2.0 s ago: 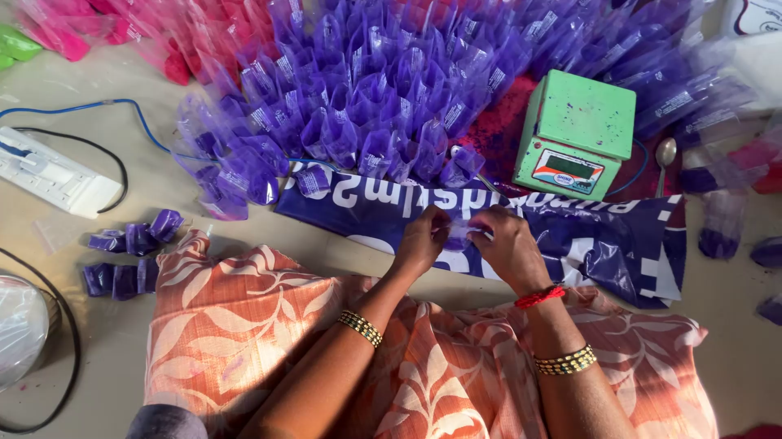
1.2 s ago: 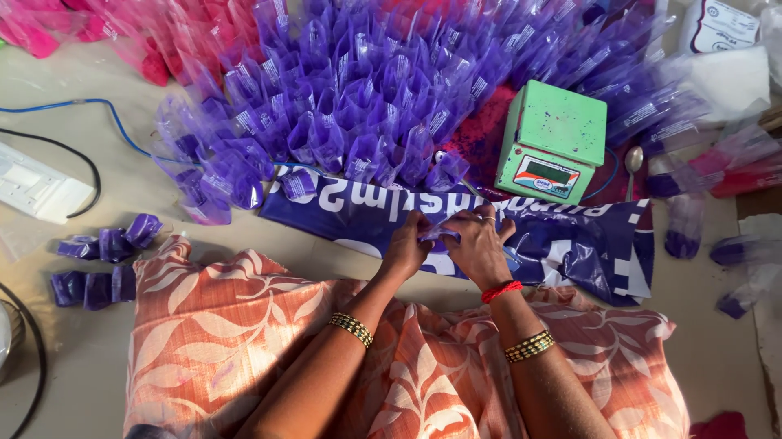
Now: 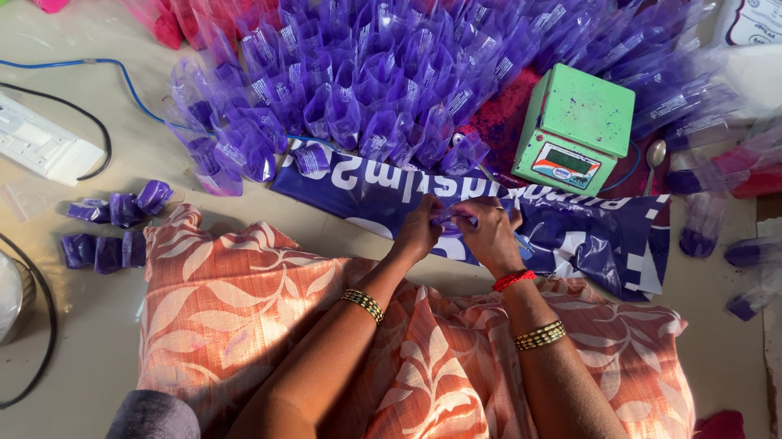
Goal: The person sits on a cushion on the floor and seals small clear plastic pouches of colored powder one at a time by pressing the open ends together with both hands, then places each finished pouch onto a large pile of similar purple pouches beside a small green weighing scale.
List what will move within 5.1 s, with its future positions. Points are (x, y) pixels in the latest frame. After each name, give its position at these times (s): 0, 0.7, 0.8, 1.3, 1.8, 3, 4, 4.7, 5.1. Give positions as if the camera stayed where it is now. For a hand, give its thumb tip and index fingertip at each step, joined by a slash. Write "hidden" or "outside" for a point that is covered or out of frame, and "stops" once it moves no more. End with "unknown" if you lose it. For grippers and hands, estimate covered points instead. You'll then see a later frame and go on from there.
clear pouch of purple powder: (450, 221) (450, 222) (450, 222) (453, 221) (455, 215) (464, 208) (461, 211) stops
left hand: (439, 225)/(438, 205) (449, 219)/(447, 205) (452, 219)/(447, 205) (450, 219)/(447, 211) (448, 212)/(446, 207) (450, 186)/(453, 190) (450, 214)/(448, 205) (456, 216)/(455, 207) (456, 219)/(455, 207)
right hand: (453, 220)/(451, 214) (453, 221)/(450, 213) (455, 221)/(451, 211) (457, 219)/(454, 207) (459, 231)/(456, 213) (473, 210)/(477, 199) (472, 212)/(479, 193) (459, 223)/(460, 210) (461, 219)/(454, 210)

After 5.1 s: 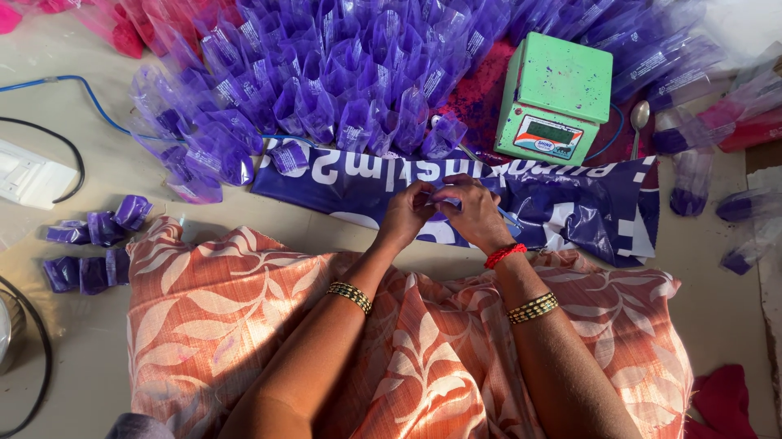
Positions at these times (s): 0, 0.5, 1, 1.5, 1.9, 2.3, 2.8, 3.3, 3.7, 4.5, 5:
clear pouch of purple powder: (441, 204) (442, 201) (442, 201) (443, 201) (440, 199) (436, 198) (442, 199) (448, 194) (447, 190) (465, 187) (478, 197)
left hand: (439, 206)/(437, 194) (436, 204)/(436, 193) (436, 205)/(435, 190) (440, 204)/(438, 197) (435, 202)/(437, 195) (436, 191)/(437, 190) (440, 186)/(442, 184) (442, 188)/(446, 186) (438, 184)/(442, 181) (460, 178)/(462, 176) (466, 184)/(469, 179)
right hand: (442, 206)/(435, 197) (437, 205)/(442, 195) (434, 208)/(436, 194) (437, 208)/(435, 196) (447, 200)/(449, 179) (446, 205)/(447, 193) (452, 197)/(451, 191) (462, 188)/(460, 183) (458, 192)/(457, 182) (483, 185)/(487, 175) (493, 191)/(493, 177)

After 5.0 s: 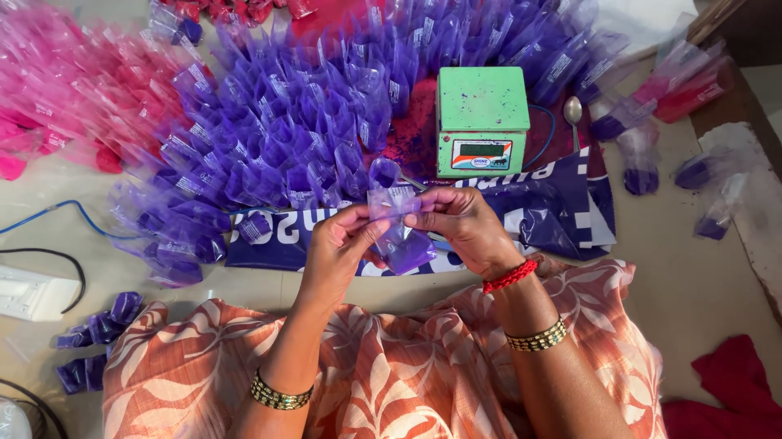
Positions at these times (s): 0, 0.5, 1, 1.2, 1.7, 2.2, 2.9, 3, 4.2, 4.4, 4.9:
clear pouch of purple powder: (400, 230) (401, 242) (403, 240) (401, 242) (401, 244) (401, 244) (408, 244) (407, 244) (397, 230) stops
left hand: (383, 223)/(388, 216) (376, 224)/(386, 214) (381, 228)/(390, 216) (376, 227)/(389, 219) (376, 231)/(384, 232) (380, 233)/(388, 218) (388, 232)/(394, 231) stops
right hand: (413, 221)/(409, 209) (411, 223)/(407, 212) (424, 221)/(409, 216) (419, 223)/(403, 217) (413, 223)/(400, 224) (414, 225)/(400, 225) (419, 225)/(402, 222) (419, 225)/(401, 221) (409, 218)/(416, 202) (410, 221)/(412, 209) (410, 217)/(412, 214)

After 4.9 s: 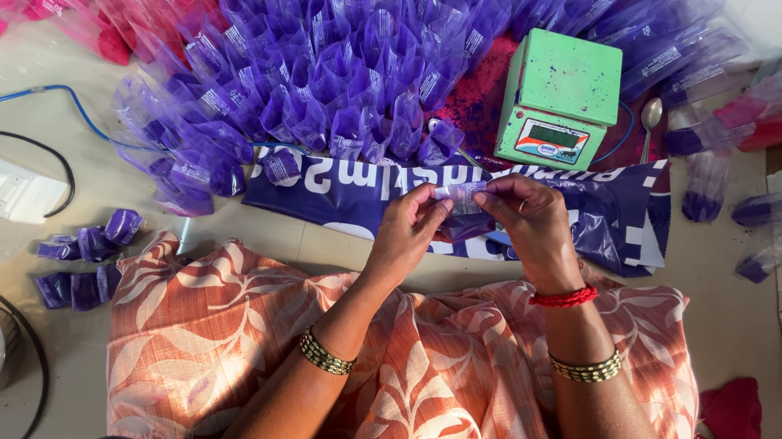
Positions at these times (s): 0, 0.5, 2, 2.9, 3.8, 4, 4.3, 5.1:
right hand: (479, 199)/(481, 195) (479, 199)/(482, 191) (474, 196)/(479, 193) (470, 214)/(471, 202) (479, 206)/(476, 197) (482, 209)/(476, 201) (483, 214)/(471, 208) (483, 215)/(472, 211)

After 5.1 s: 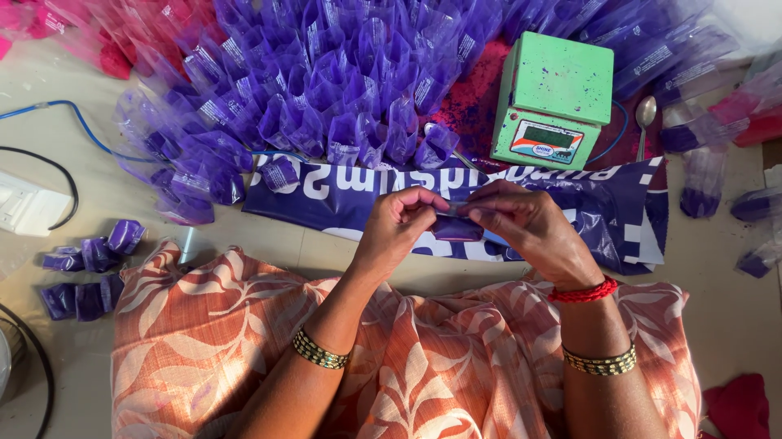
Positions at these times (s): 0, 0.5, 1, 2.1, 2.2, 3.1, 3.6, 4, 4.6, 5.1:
left hand: (435, 211)/(445, 209) (445, 215)/(453, 206) (451, 219)/(456, 209) (446, 210)/(454, 212) (443, 210)/(453, 209) (437, 209)/(452, 201) (444, 210)/(454, 198) stops
right hand: (476, 216)/(465, 213) (465, 222)/(464, 208) (466, 220)/(466, 204) (470, 216)/(464, 200) (462, 217)/(458, 201) (479, 230)/(450, 219) (478, 217)/(476, 205) (475, 218)/(475, 201) (477, 213)/(477, 206) (477, 228)/(465, 213)

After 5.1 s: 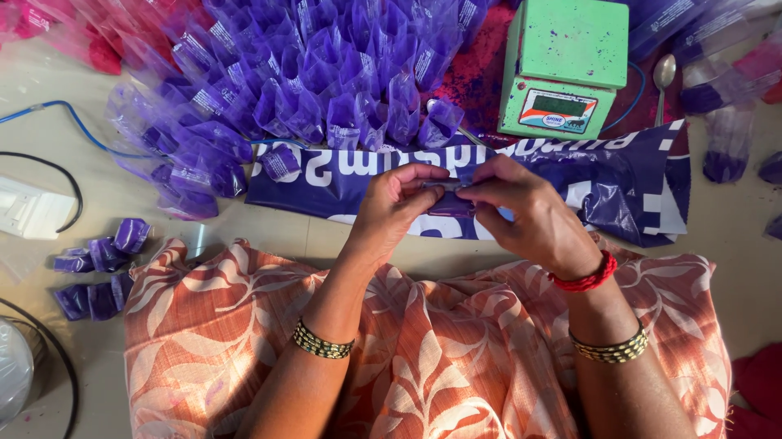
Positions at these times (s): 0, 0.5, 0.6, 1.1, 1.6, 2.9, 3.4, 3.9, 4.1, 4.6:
clear pouch of purple powder: (448, 196) (465, 194) (464, 194) (462, 193) (442, 201) (429, 223) (427, 211) (446, 235) (449, 236) (456, 234)
blue stapler: hidden (511, 215) (511, 215) (511, 215) (511, 215) (511, 215) (497, 249) (486, 275) stops
left hand: (441, 193)/(449, 177) (458, 192)/(463, 173) (458, 193)/(461, 174) (456, 195)/(454, 186) (435, 204)/(436, 199) (425, 223)/(416, 221) (418, 225)/(411, 219) (437, 254)/(435, 248) (436, 253)/(436, 249) (442, 257)/(439, 247)
right hand: (476, 209)/(461, 194) (481, 197)/(481, 182) (480, 198)/(481, 187) (479, 195)/(475, 180) (461, 201)/(459, 197) (481, 204)/(497, 178) (514, 233)/(485, 236) (489, 253)/(468, 270) stops

